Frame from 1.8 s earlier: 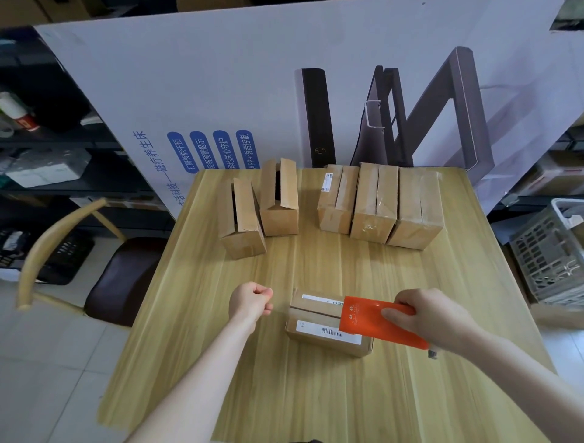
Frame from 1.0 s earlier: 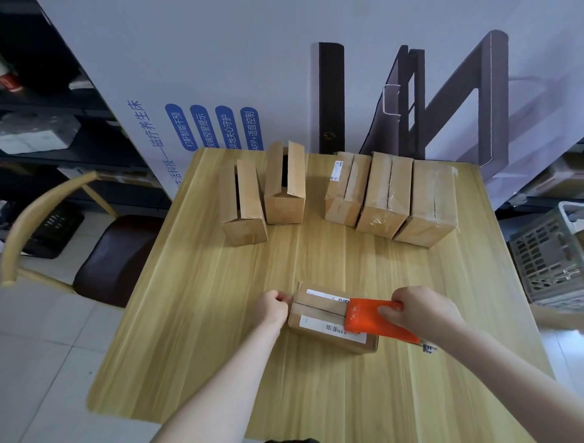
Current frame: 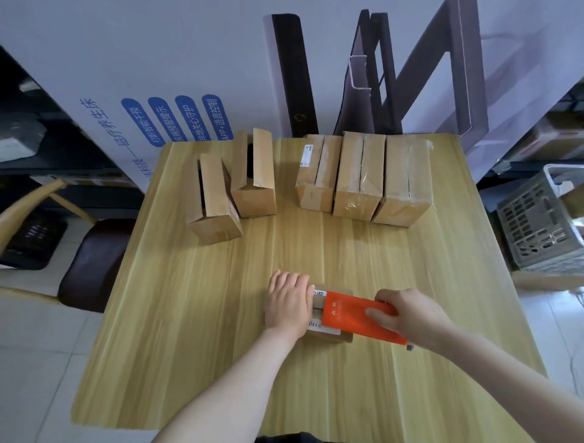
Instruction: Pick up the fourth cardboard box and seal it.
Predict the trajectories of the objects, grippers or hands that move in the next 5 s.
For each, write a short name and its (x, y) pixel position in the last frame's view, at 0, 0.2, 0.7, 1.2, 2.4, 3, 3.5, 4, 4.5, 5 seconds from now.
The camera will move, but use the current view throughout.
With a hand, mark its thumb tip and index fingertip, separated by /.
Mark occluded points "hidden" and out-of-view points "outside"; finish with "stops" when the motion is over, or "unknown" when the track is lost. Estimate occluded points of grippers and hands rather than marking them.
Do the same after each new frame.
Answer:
orange tape dispenser: (365, 319) (383, 320) (417, 327) (397, 322) (375, 307) (385, 308) (366, 312) (367, 327) (365, 327) (355, 332)
cardboard box with two white labels: (312, 313) (313, 313) (314, 312) (314, 311) (311, 312) (308, 315) (306, 343) stops
left hand: (308, 282)/(306, 283) (307, 282)/(306, 289) (307, 282)/(305, 290) (306, 282)/(304, 291) (309, 283)/(306, 291) (300, 290)/(294, 300) (296, 280)/(314, 294) (321, 291)/(325, 291) (311, 291)/(316, 292) (307, 297)/(307, 294)
right hand: (368, 308)/(377, 314) (387, 311)/(397, 317) (423, 322)/(431, 328) (393, 305)/(411, 315) (378, 279)/(373, 285) (392, 290)/(407, 313) (387, 307)/(387, 321) (385, 318)/(385, 331) (383, 319)/(384, 332) (373, 327)/(376, 338)

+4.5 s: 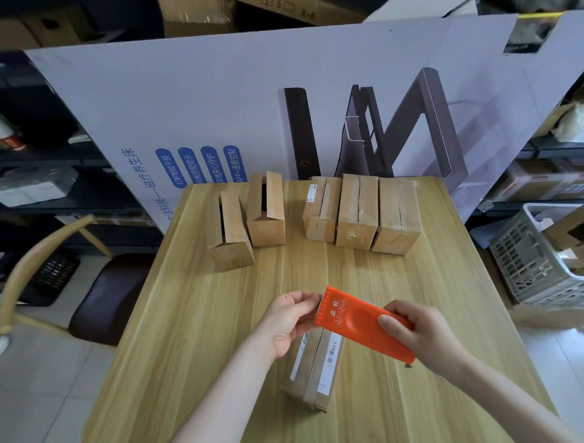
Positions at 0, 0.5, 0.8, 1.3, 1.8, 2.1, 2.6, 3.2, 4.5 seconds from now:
orange tape dispenser: (366, 324) (358, 328) (352, 312) (388, 322) (393, 323) (392, 325) (387, 327) (377, 345) (371, 327)
cardboard box with two white labels: (314, 361) (314, 361) (314, 361) (314, 361) (314, 361) (314, 361) (314, 361) (301, 348) (301, 347)
left hand: (320, 297)/(323, 299) (315, 304)/(316, 301) (310, 285)/(309, 286) (287, 281)/(286, 280) (308, 285)/(301, 290) (308, 292)/(303, 297) (302, 298)/(303, 300) (305, 296)/(305, 311) (305, 294)/(310, 320)
right hand: (381, 318)/(382, 328) (372, 324)/(375, 331) (363, 307)/(367, 315) (400, 317)/(404, 326) (396, 312)/(409, 325) (395, 314)/(406, 326) (391, 317)/(402, 330) (386, 339)/(396, 353) (369, 305)/(382, 320)

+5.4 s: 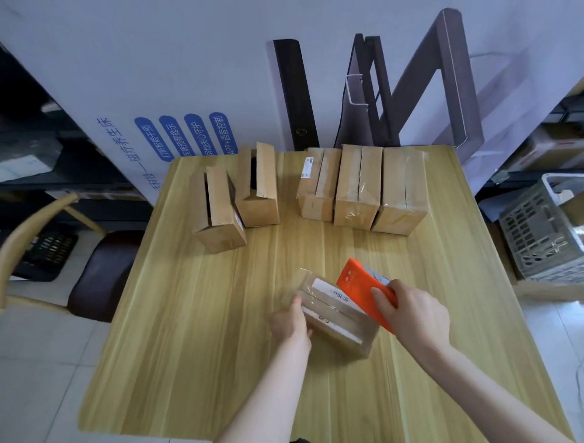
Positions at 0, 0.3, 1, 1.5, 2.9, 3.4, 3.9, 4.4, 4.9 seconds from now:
orange tape dispenser: (370, 294) (360, 307) (360, 303) (348, 301) (356, 302) (392, 332) (388, 333) (377, 327) (373, 323)
cardboard box with two white labels: (337, 313) (339, 315) (341, 317) (308, 309) (302, 307) stops
left hand: (299, 292)/(295, 307) (308, 282)/(305, 263) (313, 289)/(311, 276) (282, 281)/(274, 272) (323, 259)/(324, 255) (310, 245)/(316, 242) (316, 258)/(315, 252) (315, 257)/(320, 255) (311, 245)/(313, 253)
right hand: (376, 285)/(389, 296) (364, 297)/(380, 309) (370, 296)/(381, 307) (365, 302)/(367, 312) (372, 298)/(376, 314) (409, 331)/(416, 354) (398, 322)/(408, 344) (389, 316)/(399, 339) (387, 311)/(393, 333)

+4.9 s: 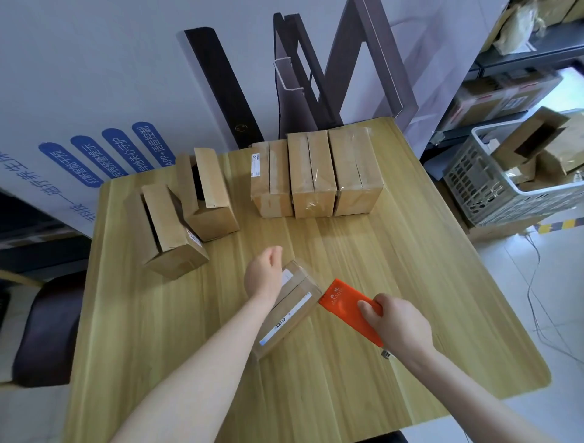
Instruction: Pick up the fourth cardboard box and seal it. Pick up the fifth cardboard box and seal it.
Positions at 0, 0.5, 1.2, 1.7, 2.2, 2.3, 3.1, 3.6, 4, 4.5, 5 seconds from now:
orange tape dispenser: (356, 312) (346, 295) (350, 275) (356, 297) (356, 298) (365, 291) (364, 271) (333, 263) (321, 257) (347, 213) (375, 190)
cardboard box with two white labels: (283, 309) (291, 319) (331, 311) (335, 316) (332, 314) (329, 306) (268, 272) (275, 247) stops
plain cardboard box: (207, 195) (207, 195) (207, 195) (207, 195) (207, 195) (207, 195) (207, 195) (207, 195) (204, 191) (208, 163) (342, 314)
left hand: (276, 247)/(281, 254) (292, 266)/(283, 269) (273, 299)/(258, 294) (305, 276)/(290, 262) (302, 276)/(302, 285) (290, 278)/(292, 289) (262, 282)/(242, 288) (225, 225)/(205, 213) (232, 197)/(186, 184) (231, 198)/(174, 157) (350, 387)/(322, 303)
right hand: (366, 297)/(377, 316) (351, 277)/(364, 289) (358, 266)/(372, 273) (366, 293)/(375, 297) (368, 295)/(377, 303) (376, 288)/(382, 298) (376, 270)/(379, 276) (339, 261)/(345, 261) (325, 258)/(332, 253) (358, 209)/(359, 220) (393, 184)/(392, 202)

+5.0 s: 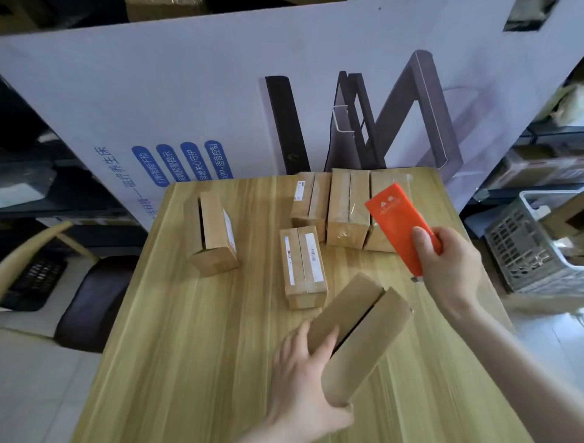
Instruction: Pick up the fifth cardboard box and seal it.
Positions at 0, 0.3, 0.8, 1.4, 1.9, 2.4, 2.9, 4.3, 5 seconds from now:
orange tape dispenser: (403, 228) (373, 256) (368, 260) (357, 240) (379, 236) (374, 261) (352, 303) (327, 309) (345, 313)
cardboard box with two white labels: (303, 267) (303, 267) (300, 263) (269, 201) (276, 204) stops
plain cardboard box: (356, 338) (338, 328) (342, 332) (342, 332) (342, 332) (309, 314) stops
left hand: (351, 405)/(339, 320) (334, 380)/(324, 315) (329, 283)/(288, 256) (283, 218)/(257, 194) (364, 279)/(340, 241) (322, 334)/(349, 283) (302, 253)/(323, 268) (285, 286)/(286, 282) (226, 299)/(228, 290)
right hand: (420, 226)/(418, 242) (386, 254)/(390, 268) (381, 259)/(381, 268) (368, 242)/(367, 247) (390, 236)/(389, 243) (388, 261)/(387, 270) (368, 300)/(369, 309) (338, 301)/(344, 312) (353, 305)/(360, 313)

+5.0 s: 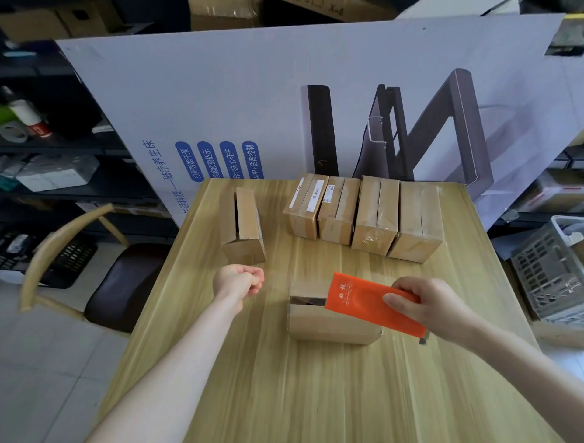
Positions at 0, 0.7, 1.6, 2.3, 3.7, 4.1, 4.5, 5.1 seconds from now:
orange tape dispenser: (376, 305) (363, 296) (353, 297) (338, 308) (402, 364) (389, 347) (388, 343) (386, 343)
plain cardboard box: (333, 313) (333, 313) (333, 313) (316, 312) (320, 312) stops
left hand: (258, 284)/(262, 277) (269, 296)/(268, 296) (279, 304)/(280, 302) (297, 260)/(294, 261) (301, 262)/(294, 273) stops
right hand: (385, 298)/(391, 306) (353, 281)/(370, 286) (347, 280)/(364, 286) (342, 292)/(356, 308) (411, 355)/(425, 372) (390, 326)/(408, 344) (391, 319)/(406, 337) (390, 316)/(402, 333)

